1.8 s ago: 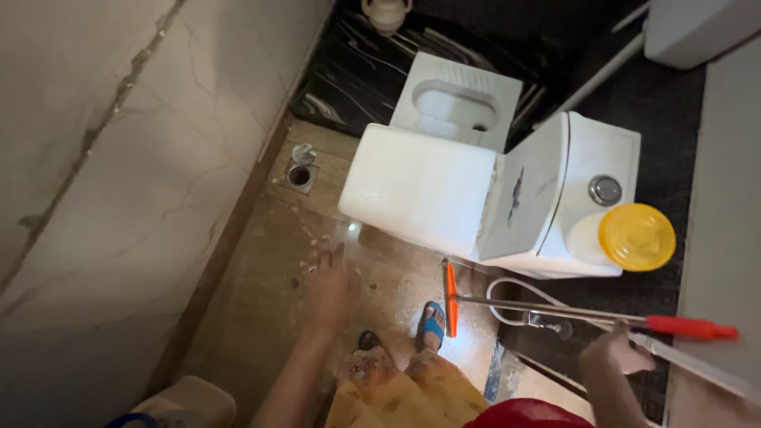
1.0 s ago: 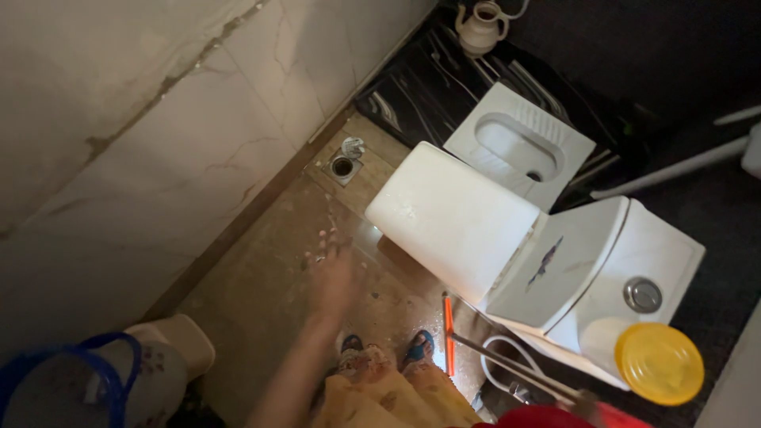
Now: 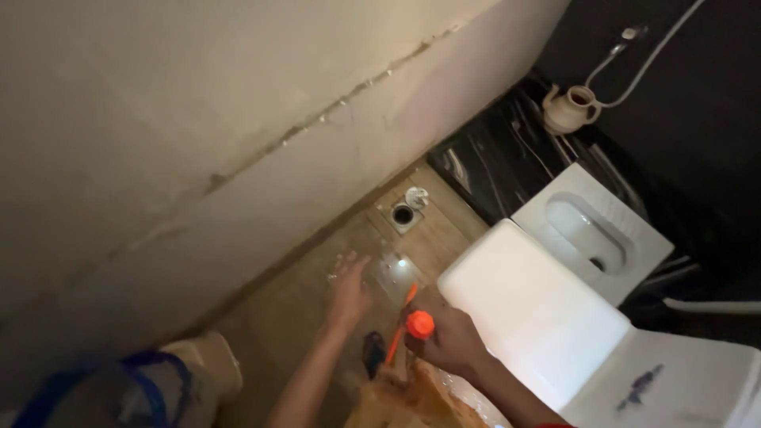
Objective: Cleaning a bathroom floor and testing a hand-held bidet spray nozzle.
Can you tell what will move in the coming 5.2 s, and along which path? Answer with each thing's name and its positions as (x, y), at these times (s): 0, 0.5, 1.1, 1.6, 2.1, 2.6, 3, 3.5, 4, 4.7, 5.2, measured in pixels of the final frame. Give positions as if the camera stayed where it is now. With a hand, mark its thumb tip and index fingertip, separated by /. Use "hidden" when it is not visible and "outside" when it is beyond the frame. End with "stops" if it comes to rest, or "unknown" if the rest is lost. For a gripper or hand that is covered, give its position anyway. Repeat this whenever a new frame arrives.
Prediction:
orange floor squeegee with metal pole: (411, 323) (349, 249) (338, 251) (310, 230) (286, 222) (281, 221) stops
left hand: (359, 288)/(365, 258) (342, 278)/(348, 239) (310, 228)/(299, 217) (265, 197)/(250, 192) (234, 184)/(220, 180) (232, 177)/(227, 176) (243, 181)/(225, 174) (246, 185)/(234, 182) (287, 204)/(281, 200) (582, 333)/(581, 298) outside
right hand: (408, 335)/(406, 319) (343, 275)/(336, 257) (345, 291)/(336, 270) (372, 308)/(367, 287) (429, 316)/(424, 302) (498, 344)/(498, 333) (479, 325)/(479, 313) (513, 347)/(516, 338) outside outside outside

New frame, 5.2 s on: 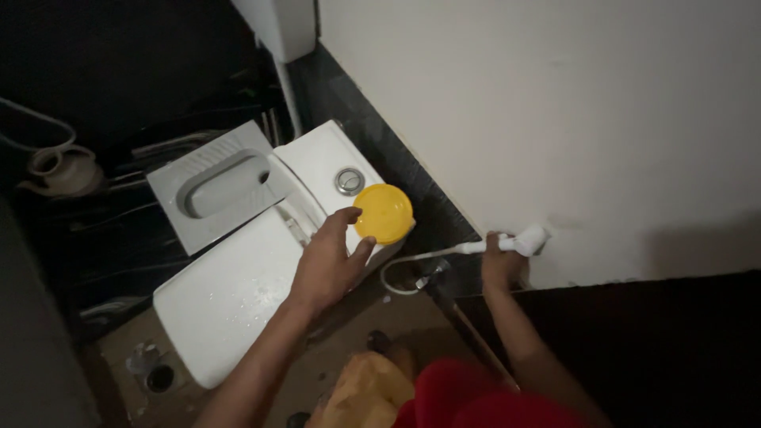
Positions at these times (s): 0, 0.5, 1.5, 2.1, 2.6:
white hand-held bidet sprayer: (514, 244) (450, 270) (318, 301) (399, 332) (382, 322)
left hand: (369, 241)/(352, 213) (404, 266)/(393, 235) (322, 272)/(336, 275) (406, 310)/(403, 308) (393, 309)/(385, 302)
right hand: (492, 234)/(500, 238) (429, 262)/(433, 256) (372, 339)/(371, 296) (449, 330)/(442, 303) (413, 293)/(411, 281)

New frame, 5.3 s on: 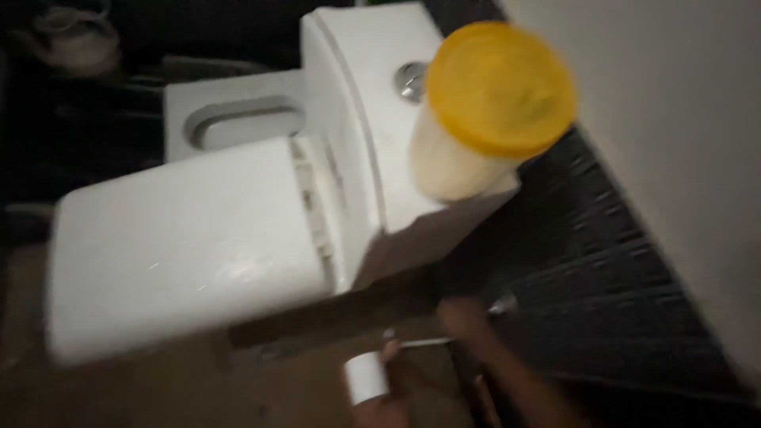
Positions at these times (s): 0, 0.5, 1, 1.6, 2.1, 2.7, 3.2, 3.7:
right hand: (436, 332)/(443, 332) (444, 346)/(449, 344) (445, 367)/(438, 341) outside outside outside outside outside

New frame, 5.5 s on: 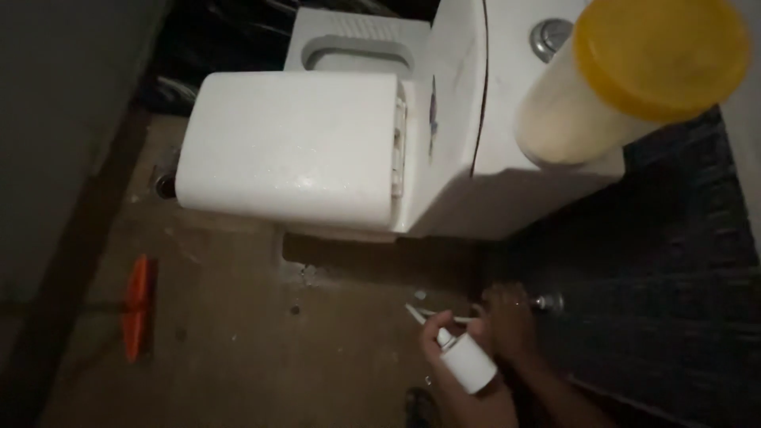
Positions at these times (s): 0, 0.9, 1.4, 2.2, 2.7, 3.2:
white hand-held bidet sprayer: hidden (446, 398) (438, 386) (429, 374) (414, 425) outside
right hand: (476, 308)/(488, 300) (469, 273)/(479, 276) (464, 278)/(475, 285) (484, 292)/(491, 294) (473, 341)/(467, 313) outside

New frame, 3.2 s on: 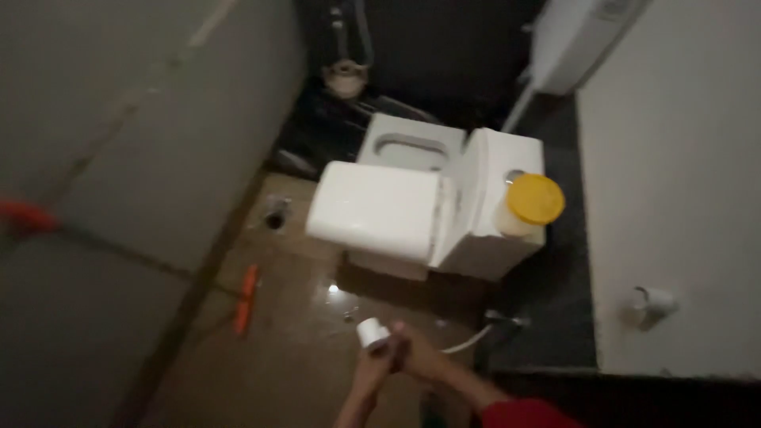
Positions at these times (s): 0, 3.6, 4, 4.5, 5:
white hand-held bidet sprayer: (375, 335) (230, 256) (272, 293) outside outside
right hand: (388, 340)/(377, 344) (247, 277)/(275, 268) (291, 303)/(298, 290) outside outside

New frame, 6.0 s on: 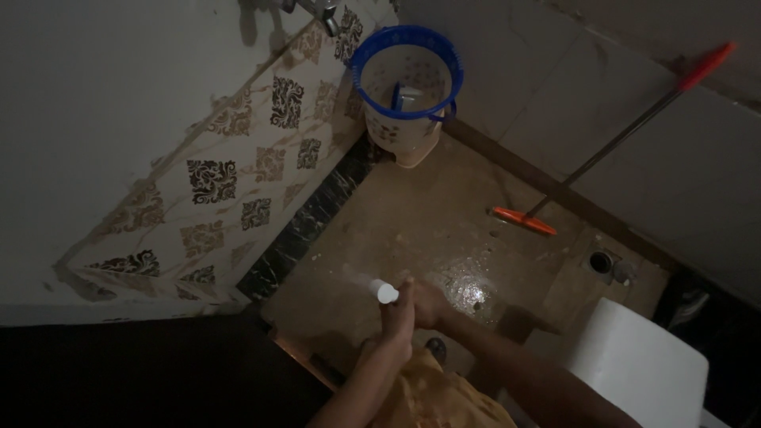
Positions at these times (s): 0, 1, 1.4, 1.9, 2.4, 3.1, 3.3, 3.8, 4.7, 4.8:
white hand-held bidet sprayer: (385, 292) (420, 278) (410, 287) (444, 279) (493, 275) (468, 285) (470, 282) (511, 276) (566, 252) (574, 250)
left hand: (409, 280)/(402, 289) (448, 280)/(444, 286) (436, 284)/(435, 299) (472, 282)/(474, 296) (523, 282)/(516, 295) (501, 289)/(490, 300) (509, 287)/(491, 296) (554, 286)/(532, 294) (580, 270)/(555, 267) (584, 270)/(560, 267)
right hand: (398, 314)/(395, 300) (432, 305)/(437, 300) (428, 321)/(437, 313) (456, 326)/(469, 313) (507, 318)/(518, 310) (483, 320)/(488, 319) (484, 312)/(487, 312) (516, 303)/(514, 301) (567, 272)/(577, 259) (570, 279)/(594, 264)

